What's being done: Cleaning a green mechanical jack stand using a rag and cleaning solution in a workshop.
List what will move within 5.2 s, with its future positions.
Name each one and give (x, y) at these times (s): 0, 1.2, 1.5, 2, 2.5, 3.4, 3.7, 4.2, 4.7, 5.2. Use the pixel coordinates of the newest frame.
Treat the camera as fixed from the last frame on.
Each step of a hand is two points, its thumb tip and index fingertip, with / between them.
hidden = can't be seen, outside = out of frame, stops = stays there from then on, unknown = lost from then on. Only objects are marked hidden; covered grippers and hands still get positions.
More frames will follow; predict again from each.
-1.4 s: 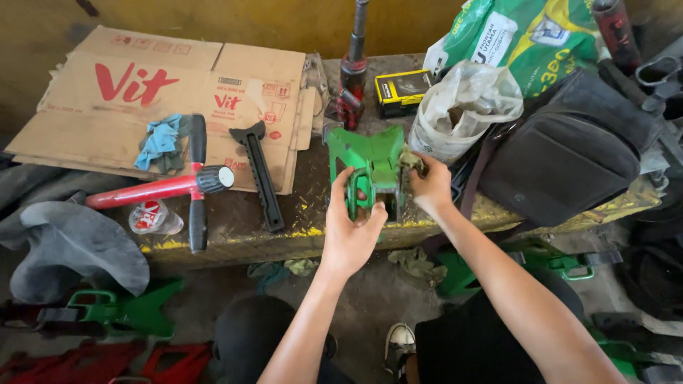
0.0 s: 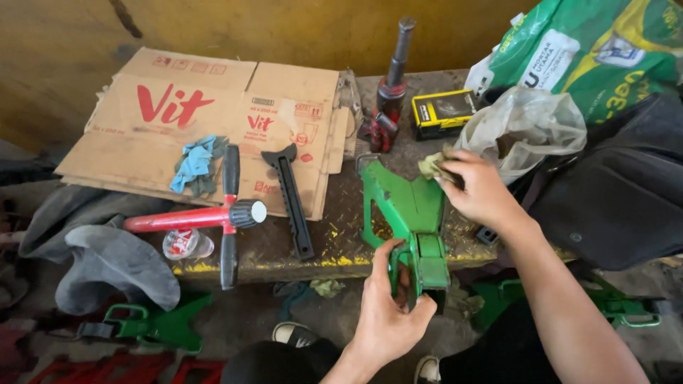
green metal jack stand: (409, 222) (408, 225) (410, 223) (407, 220) (410, 226) (400, 229) (393, 227) (390, 230) (397, 224) (390, 225)
dirty yellow-green rag: (435, 166) (437, 194) (425, 186) (433, 164) (442, 147) (443, 145) (368, 135) (355, 164) (423, 145) (463, 186)
left hand: (428, 297)/(403, 242) (426, 297)/(403, 241) (428, 297)/(404, 242) (427, 293)/(403, 241) (429, 309)/(405, 256) (413, 309)/(393, 264) (406, 307)/(383, 262) (405, 308)/(386, 267) (405, 301)/(387, 253) (370, 282)/(367, 235)
right hand: (448, 183)/(436, 167) (449, 200)/(452, 186) (451, 211)/(433, 191) (443, 176)/(444, 161) (456, 148)/(457, 159) (447, 140)/(452, 140) (369, 132)/(369, 127) (363, 148)/(363, 150) (443, 127)/(443, 128) (455, 185)/(458, 178)

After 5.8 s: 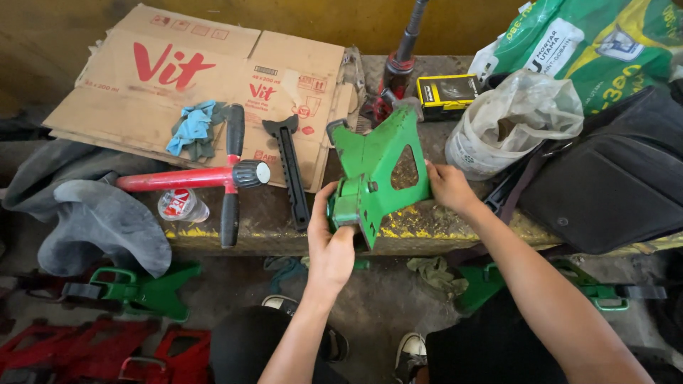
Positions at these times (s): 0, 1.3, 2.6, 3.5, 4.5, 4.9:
green metal jack stand: (376, 173) (343, 173) (348, 168) (344, 168) (363, 175) (375, 180)
dirty yellow-green rag: hidden hidden (361, 176) (394, 158) (406, 137) (415, 129)
left hand: (348, 228)/(342, 185) (300, 218)/(294, 187) (319, 225)/(315, 190) (316, 223)/(304, 193) (332, 236)/(328, 193) (345, 243)/(345, 199)
right hand: (426, 163)/(434, 179) (371, 192)/(361, 186) (370, 190)/(364, 175) (404, 161)/(393, 137) (411, 148)/(415, 128) (426, 147)/(435, 106)

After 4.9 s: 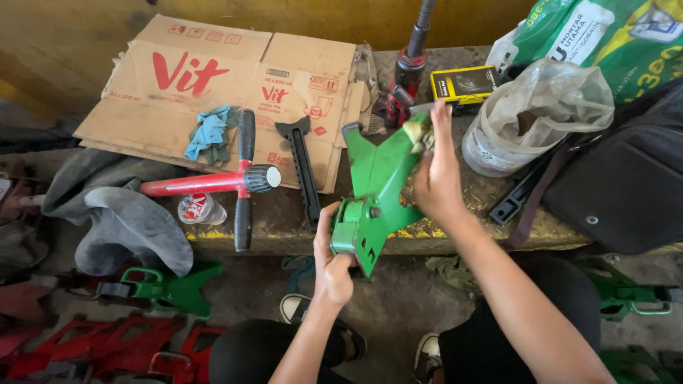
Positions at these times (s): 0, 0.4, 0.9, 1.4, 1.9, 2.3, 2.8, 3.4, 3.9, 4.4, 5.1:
green metal jack stand: (377, 187) (380, 191) (385, 188) (400, 190) (412, 197) (415, 205) (395, 192) (408, 159) (421, 166) (432, 174) (419, 168)
dirty yellow-green rag: (418, 132) (402, 153) (413, 117) (416, 142) (418, 151) (395, 189) (371, 211) (384, 204) (378, 211) (398, 117) (360, 120)
left hand: (347, 252)/(346, 207) (351, 251)/(353, 211) (359, 256)/(353, 209) (414, 249)/(394, 225) (433, 250)/(412, 217) (449, 259)/(421, 206) (370, 198)/(400, 185) (379, 176)/(404, 167) (367, 179)/(390, 178) (378, 116)/(376, 114) (364, 128)/(354, 110)
right hand: (431, 151)/(438, 108) (398, 192)/(383, 170) (421, 120)/(410, 117) (421, 142)/(408, 138) (423, 149)/(408, 143) (398, 189)/(383, 180) (384, 203)/(367, 183) (359, 246)/(368, 150) (401, 251)/(380, 172) (399, 261)/(384, 192) (396, 246)/(391, 200)

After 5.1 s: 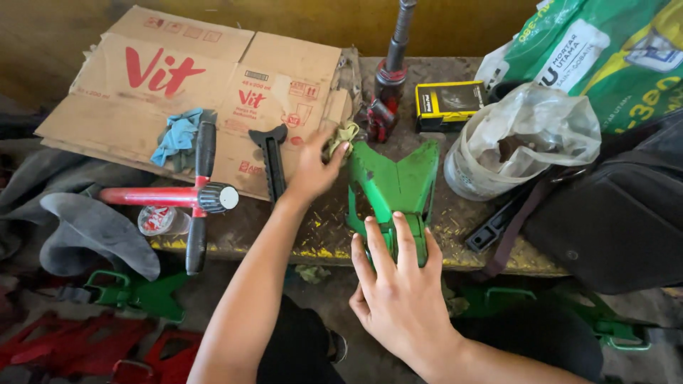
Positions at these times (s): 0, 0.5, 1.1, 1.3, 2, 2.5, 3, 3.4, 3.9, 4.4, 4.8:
dirty yellow-green rag: (341, 138) (338, 138) (338, 133) (341, 150) (342, 132) (334, 135) (351, 144) (404, 180) (365, 140) (403, 173) (353, 174)
left hand: (345, 146)/(336, 126) (340, 144)/(340, 135) (350, 131)/(349, 130) (338, 150)/(347, 158) (335, 127)/(346, 131) (346, 123)/(349, 137) (358, 155)/(340, 138) (394, 176)/(401, 168) (356, 148)/(360, 128) (401, 180)/(405, 177) (364, 174)/(358, 168)
right hand: (363, 287)/(361, 237) (363, 293)/(360, 243) (364, 294)/(361, 246) (364, 295)/(363, 248) (362, 300)/(363, 253) (362, 300)/(363, 252) (364, 296)/(363, 249) stops

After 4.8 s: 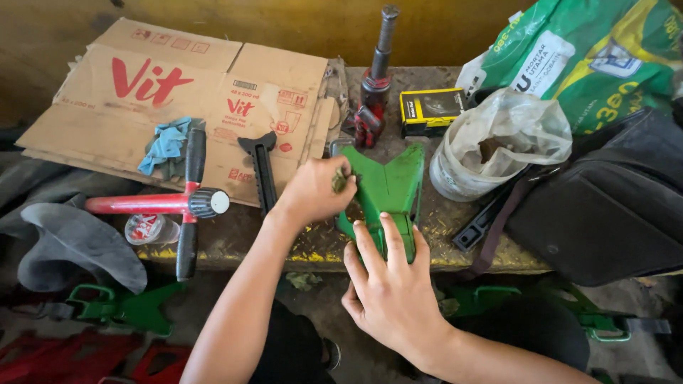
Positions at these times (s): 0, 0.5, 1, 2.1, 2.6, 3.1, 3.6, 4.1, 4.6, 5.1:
dirty yellow-green rag: (340, 179) (350, 184) hidden (345, 187) (346, 185) (349, 185) (350, 161) (354, 164) (362, 170) (330, 161)
left hand: (351, 180)/(345, 173) (353, 185)/(351, 180) (354, 184)/(349, 182) (353, 186)/(349, 180) (354, 181)/(348, 179) (358, 185)/(354, 174) (340, 177)/(340, 146) (357, 180)/(346, 173) (361, 179)/(370, 156) (323, 141)/(329, 127)

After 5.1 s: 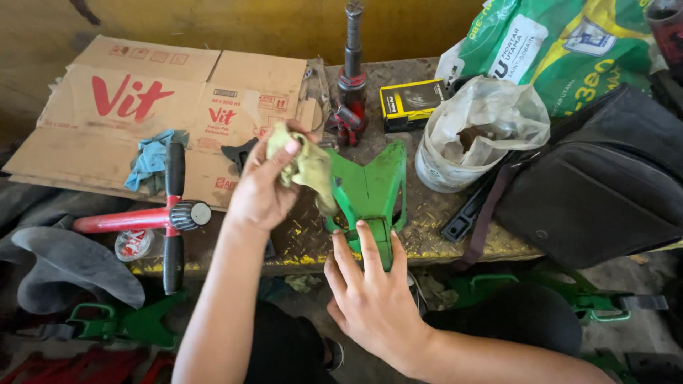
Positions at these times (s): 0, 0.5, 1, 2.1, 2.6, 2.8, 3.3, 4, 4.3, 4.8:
green metal jack stand: (367, 205) (370, 211) (369, 207) (351, 206) (343, 199) (342, 201) (342, 203) (359, 222) (354, 227) (346, 236)
dirty yellow-green rag: (304, 165) (377, 194) (394, 176) (324, 207) (326, 213) (336, 200) (341, 199) (339, 224) (340, 219) (328, 225)
left hand: (294, 145)/(300, 131) (377, 204)/(381, 189) (382, 175)/(398, 166) (324, 213)/(323, 207) (381, 263)/(343, 226) (378, 250)/(343, 218) (365, 227)/(340, 189) (373, 272)/(367, 241) (372, 268)/(361, 231) (370, 317)/(342, 232)
right hand: (336, 302)/(336, 257) (337, 303)/(337, 257) (336, 301)/(338, 256) (329, 279)/(325, 234) (328, 276)/(321, 232) (329, 275)/(320, 231) (317, 275)/(316, 230) (351, 224)/(329, 201) (349, 222)/(333, 196) (347, 231)/(334, 210)

